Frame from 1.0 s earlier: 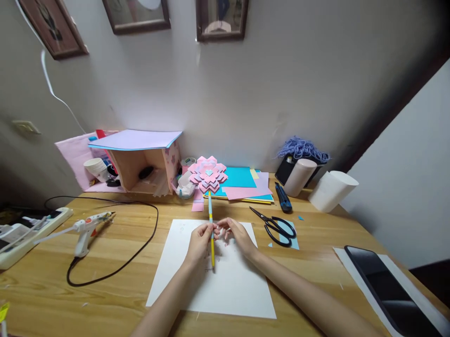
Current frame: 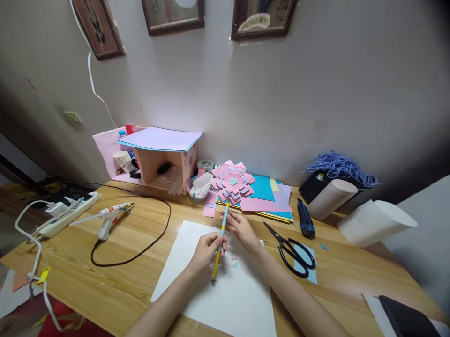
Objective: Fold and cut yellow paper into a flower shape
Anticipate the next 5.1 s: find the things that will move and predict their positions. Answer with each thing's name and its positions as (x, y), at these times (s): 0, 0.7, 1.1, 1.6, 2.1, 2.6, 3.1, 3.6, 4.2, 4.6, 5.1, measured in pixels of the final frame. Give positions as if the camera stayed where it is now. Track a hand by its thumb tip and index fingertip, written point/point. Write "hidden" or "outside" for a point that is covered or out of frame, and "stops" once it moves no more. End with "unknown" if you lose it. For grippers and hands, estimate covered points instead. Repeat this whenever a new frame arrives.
pink paper flower on yellow stem: (232, 183) (233, 181) (260, 193) (263, 198) (258, 194) (231, 183) (220, 177) (211, 179) (203, 181) (200, 178) (214, 172)
small light blue paper tube: (221, 242) (218, 235) (216, 232) (224, 235) (225, 235) (217, 231) (209, 224) (212, 230) (216, 237) (213, 235) (218, 236)
left hand: (225, 235)/(228, 243) (221, 231)/(222, 239) (220, 235)/(223, 239) (226, 242)/(230, 245) (228, 240)/(229, 250) (220, 230)/(221, 238) (212, 224)/(213, 230) (212, 226)/(214, 231) (216, 229)/(222, 230) (215, 228)/(218, 230) (221, 232)/(224, 235)
right hand: (228, 214)/(221, 213) (244, 218)/(238, 221) (290, 253)/(288, 252) (228, 223)/(228, 227) (232, 218)/(224, 229) (239, 223)/(228, 230) (248, 272)/(234, 262) (226, 256)/(220, 259) (214, 240)/(212, 246) (214, 251)/(211, 261) (218, 250)/(215, 261)

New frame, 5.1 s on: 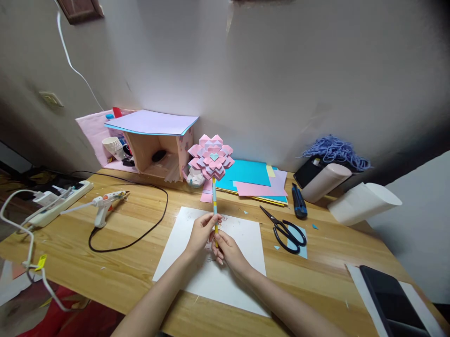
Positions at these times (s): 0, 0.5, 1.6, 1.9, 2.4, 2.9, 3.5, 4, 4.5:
pink paper flower on yellow stem: (211, 157) (206, 158) (199, 161) (197, 164) (211, 157) (207, 158) (211, 161) stops
small light blue paper tube: (216, 220) (215, 221) (214, 220) (214, 223) (217, 225) (215, 224) (216, 231) (216, 224) (215, 223)
left hand: (218, 216)/(222, 218) (217, 215)/(219, 213) (211, 215)/(211, 218) (210, 214)/(211, 218) (217, 217)/(216, 213) (216, 214)/(215, 214) (217, 215)/(218, 213) stops

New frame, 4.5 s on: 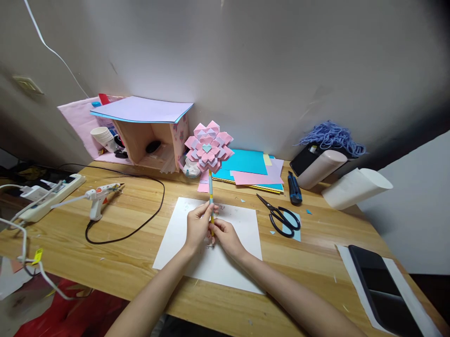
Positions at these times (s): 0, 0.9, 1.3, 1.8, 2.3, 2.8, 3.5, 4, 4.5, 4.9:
pink paper flower on yellow stem: (209, 148) (245, 162) (248, 164) (251, 162) (250, 160) (243, 160) (247, 159) stops
small light blue paper tube: (212, 212) (220, 210) (220, 210) (221, 213) (222, 215) (222, 225) (222, 222) (223, 219) (223, 219) (220, 225)
left hand: (213, 206)/(216, 203) (221, 213)/(225, 221) (220, 213)/(226, 216) (222, 214)/(226, 221) (224, 213)/(228, 223) (228, 219)/(231, 222) (223, 213)/(227, 219) (221, 214)/(222, 220) (222, 211)/(224, 218) (225, 212)/(227, 218)
right hand: (208, 223)/(208, 232) (224, 194)/(221, 195) (224, 195)/(223, 197) (229, 191)/(225, 193) stops

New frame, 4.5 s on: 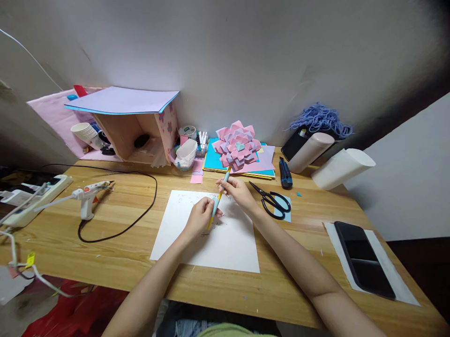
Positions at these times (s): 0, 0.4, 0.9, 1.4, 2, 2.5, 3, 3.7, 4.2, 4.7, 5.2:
pink paper flower on yellow stem: (238, 146) (239, 146) (236, 147) (237, 148) (238, 147) (230, 145) (231, 144) (240, 144) (235, 144) (230, 143) (224, 143)
small light blue paper tube: (215, 208) (213, 214) (216, 205) (215, 208) (215, 204) (212, 201) (210, 200) (213, 199) stops
right hand: (221, 180)/(217, 183) (221, 180)/(218, 183) (220, 181)/(220, 185) (220, 181)/(220, 183) (219, 182)/(219, 184) (213, 192)/(211, 190) (210, 196)/(208, 198) (214, 194)/(210, 196) (214, 191)/(213, 195) (213, 193)/(212, 198) (212, 198)/(210, 195)

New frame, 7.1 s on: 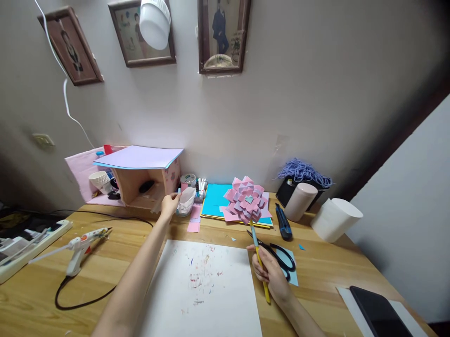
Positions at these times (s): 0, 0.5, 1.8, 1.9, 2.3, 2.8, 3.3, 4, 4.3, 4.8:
pink paper flower on yellow stem: (246, 200) (244, 202) (233, 194) (233, 194) (253, 185) (228, 192) stops
left hand: (180, 194)/(181, 195) (178, 197)/(177, 195) (198, 232)/(204, 232) stops
right hand: (258, 248)/(251, 251) (256, 252)/(249, 252) (230, 226)/(230, 225) (230, 228)/(230, 227) (265, 223)/(262, 221) (260, 205)/(256, 208) (255, 202)/(251, 199) (232, 217)/(232, 217) (232, 216)/(231, 217) (235, 208)/(234, 210)

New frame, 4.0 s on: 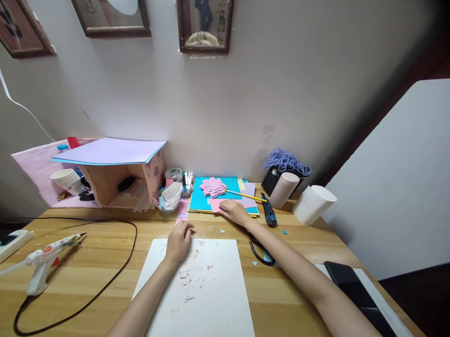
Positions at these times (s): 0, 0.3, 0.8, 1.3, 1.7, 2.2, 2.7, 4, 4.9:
right hand: (221, 210)/(220, 211) (220, 210)/(219, 211) (223, 202)/(222, 203) (224, 201)/(221, 198) (222, 204)/(217, 204) (218, 211)/(217, 205) (220, 200)/(219, 203) (222, 199)/(219, 202) (222, 208)/(217, 206)

